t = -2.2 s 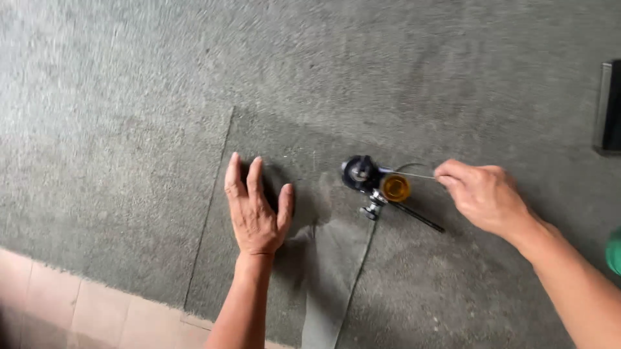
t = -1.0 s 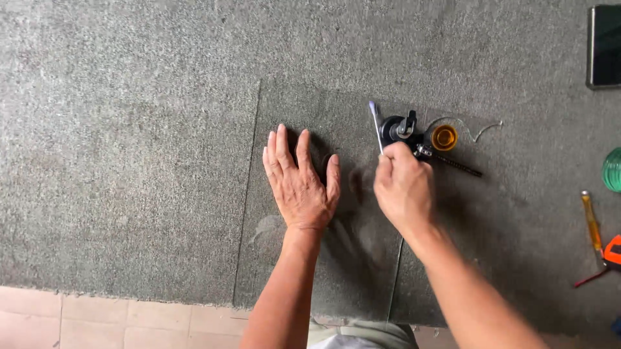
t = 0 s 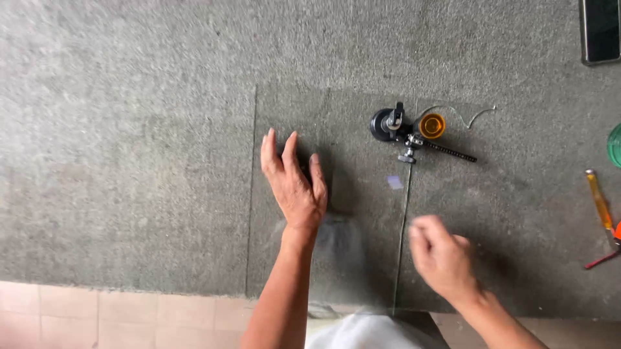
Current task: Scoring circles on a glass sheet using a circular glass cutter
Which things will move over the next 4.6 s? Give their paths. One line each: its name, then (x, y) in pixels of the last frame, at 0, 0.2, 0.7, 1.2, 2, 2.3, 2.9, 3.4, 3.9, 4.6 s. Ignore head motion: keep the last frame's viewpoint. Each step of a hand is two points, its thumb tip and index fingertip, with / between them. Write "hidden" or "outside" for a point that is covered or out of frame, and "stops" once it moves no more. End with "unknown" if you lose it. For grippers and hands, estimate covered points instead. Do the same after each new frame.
black circular glass cutter with orange knob: (414, 133) (414, 133) (414, 136) (416, 146) (368, 149) (368, 147) (406, 103) (417, 126) (421, 125) (404, 124)
thin metal swab with purple tip: (404, 202) (340, 207) (329, 211) stops
left hand: (309, 155)/(290, 135) (253, 150)/(224, 135) (231, 119)/(184, 106) (236, 118)/(186, 103) (236, 119)/(183, 104) (238, 121)/(182, 105) (236, 121)/(182, 106) (241, 117)/(185, 100) (290, 138)/(254, 105) (388, 147)/(385, 113)
right hand: (413, 231)/(413, 230) (366, 221)/(370, 223) (448, 151)/(452, 149) (436, 169)/(441, 172) (359, 165)/(375, 161) (348, 164)/(372, 174) (404, 87)/(436, 49) (430, 118)/(472, 112) (442, 117)/(469, 99) (408, 133)/(425, 124)

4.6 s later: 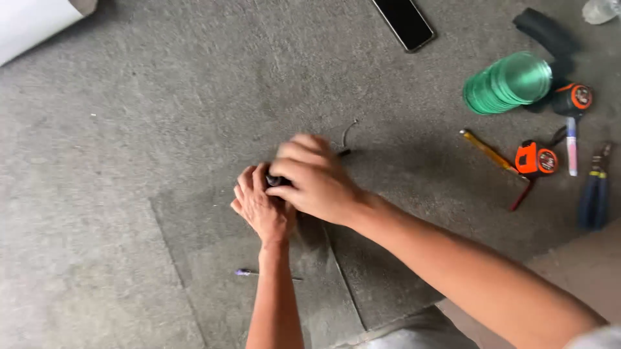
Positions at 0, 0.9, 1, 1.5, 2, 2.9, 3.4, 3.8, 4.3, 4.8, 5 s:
black circular glass cutter with orange knob: (278, 179) (339, 254) (338, 253) (332, 257) (306, 246) (238, 199) (244, 200) (251, 195) (251, 191) (251, 193) (258, 200)
yellow pen-style glass cutter: (490, 153) (331, 170) (309, 177) (297, 181) (432, 160) hidden hidden hidden hidden hidden hidden
left hand: (291, 193)/(271, 169) (337, 276)/(331, 263) (335, 274)/(329, 263) (330, 273)/(325, 264) (305, 271)/(301, 256) (233, 209)/(206, 184) (236, 204)/(213, 189) (221, 201)/(220, 191) (224, 193)/(212, 178) (223, 205)/(213, 185) (239, 218)/(228, 201)
right hand: (280, 188)/(287, 176) (348, 175)/(340, 170) (331, 177)/(318, 174) (329, 176)/(313, 170) (424, 177)/(425, 152) (283, 182)/(283, 181) (297, 190)/(296, 181) (310, 187)/(309, 178) (305, 172)/(304, 170) (311, 164)/(310, 162) (282, 138)/(279, 133)

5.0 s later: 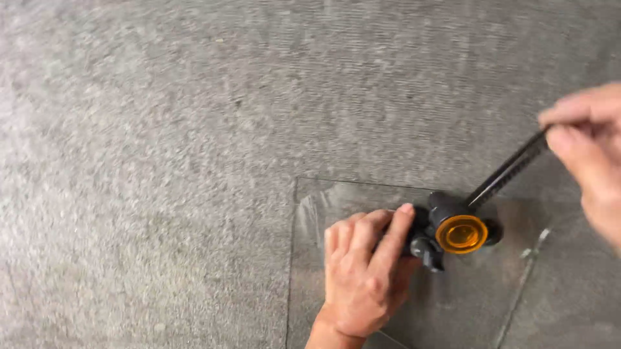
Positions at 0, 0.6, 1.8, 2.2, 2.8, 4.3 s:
black circular glass cutter with orange knob: (453, 223) (427, 219) (475, 247) (439, 193) (417, 192) (463, 279)
left hand: (412, 243)/(407, 202) (412, 252)/(404, 254) (423, 236)/(413, 207) (403, 180)/(403, 149) (384, 173)/(382, 153) (427, 270)/(416, 223)
right hand: (556, 128)/(548, 114) (389, 100)/(384, 86) (577, 258)/(569, 246) (507, 211)/(512, 204) (501, 228)/(501, 202) (438, 225)/(461, 260)

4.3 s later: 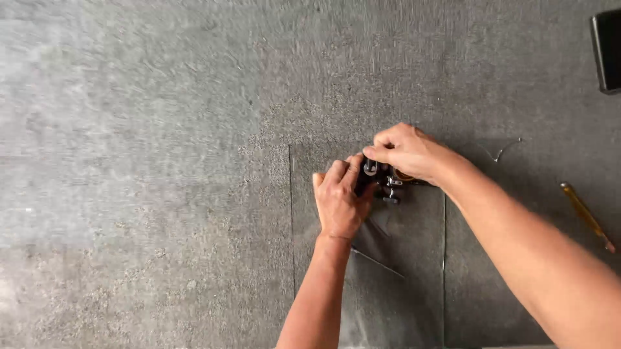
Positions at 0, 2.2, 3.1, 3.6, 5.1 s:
black circular glass cutter with orange knob: (390, 178) (364, 174) (364, 187) (348, 179) (390, 158)
left hand: (376, 187)/(363, 154) (268, 131)/(226, 116) (263, 147)/(213, 135) (259, 148)/(207, 139) (361, 186)/(346, 145)
right hand: (372, 151)/(385, 164) (414, 176)/(415, 169) (335, 243)/(362, 253) (333, 214)/(351, 213) (399, 148)/(433, 137)

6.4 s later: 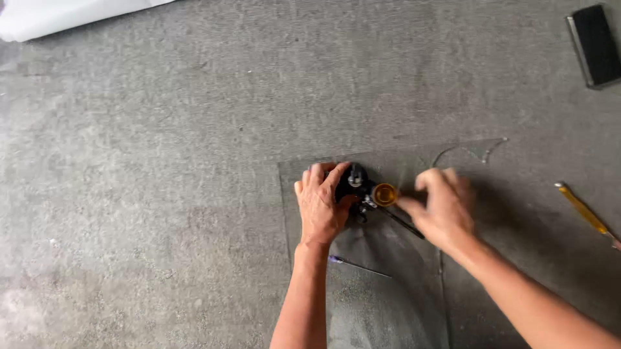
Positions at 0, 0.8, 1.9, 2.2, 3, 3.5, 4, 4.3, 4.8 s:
black circular glass cutter with orange knob: (374, 197) (369, 201) (365, 204) (361, 207) (360, 208) (374, 219) (419, 281) (418, 303) (384, 303)
yellow pen-style glass cutter: (585, 211) (585, 211) (585, 211) (585, 211) (585, 211) (585, 211) (452, 198) (393, 193) (391, 192)
left hand: (355, 200)/(349, 162) (354, 203)/(351, 162) (347, 199)/(352, 166) (344, 198)/(352, 164) (346, 199)/(353, 166) (358, 215)/(357, 184) (395, 290)/(387, 259) (395, 312)/(385, 281) (366, 312)/(346, 279)
right hand: (404, 204)/(421, 188) (349, 178)/(354, 177) (378, 227)/(382, 234) (373, 231)/(375, 236) (351, 182)/(351, 174) (456, 193)/(461, 182) unknown

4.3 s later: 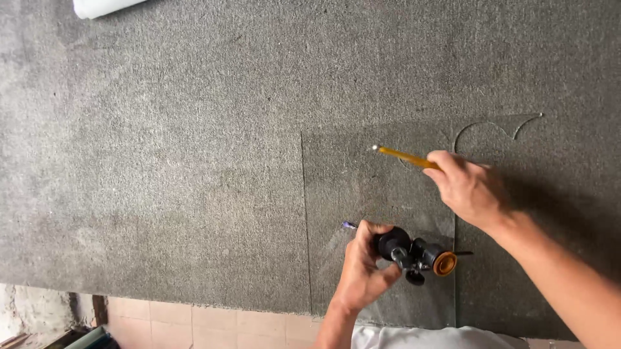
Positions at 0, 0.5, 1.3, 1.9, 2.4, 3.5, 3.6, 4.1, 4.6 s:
black circular glass cutter with orange knob: (421, 257) (388, 255) (354, 195) (338, 154) (341, 160) (346, 167) (347, 167) (347, 154) (310, 120)
yellow pen-style glass cutter: (414, 160) (412, 160) (557, 175) (557, 175) hidden hidden hidden hidden hidden
left hand: (398, 264)/(391, 234) (371, 262)/(354, 231) (337, 201)/(318, 175) (324, 160)/(309, 131) (312, 147)/(312, 137) (315, 144)/(305, 136) (313, 145)/(310, 133) (307, 142)/(312, 129) (303, 133)/(315, 135)
right hand: (427, 172)/(433, 165) (427, 165)/(432, 161) (393, 196)/(390, 205) (379, 162)/(377, 160) (393, 173)/(391, 167) (402, 186)/(403, 179) (403, 186)/(404, 177) (405, 149)/(409, 143) (303, 92)/(291, 76)

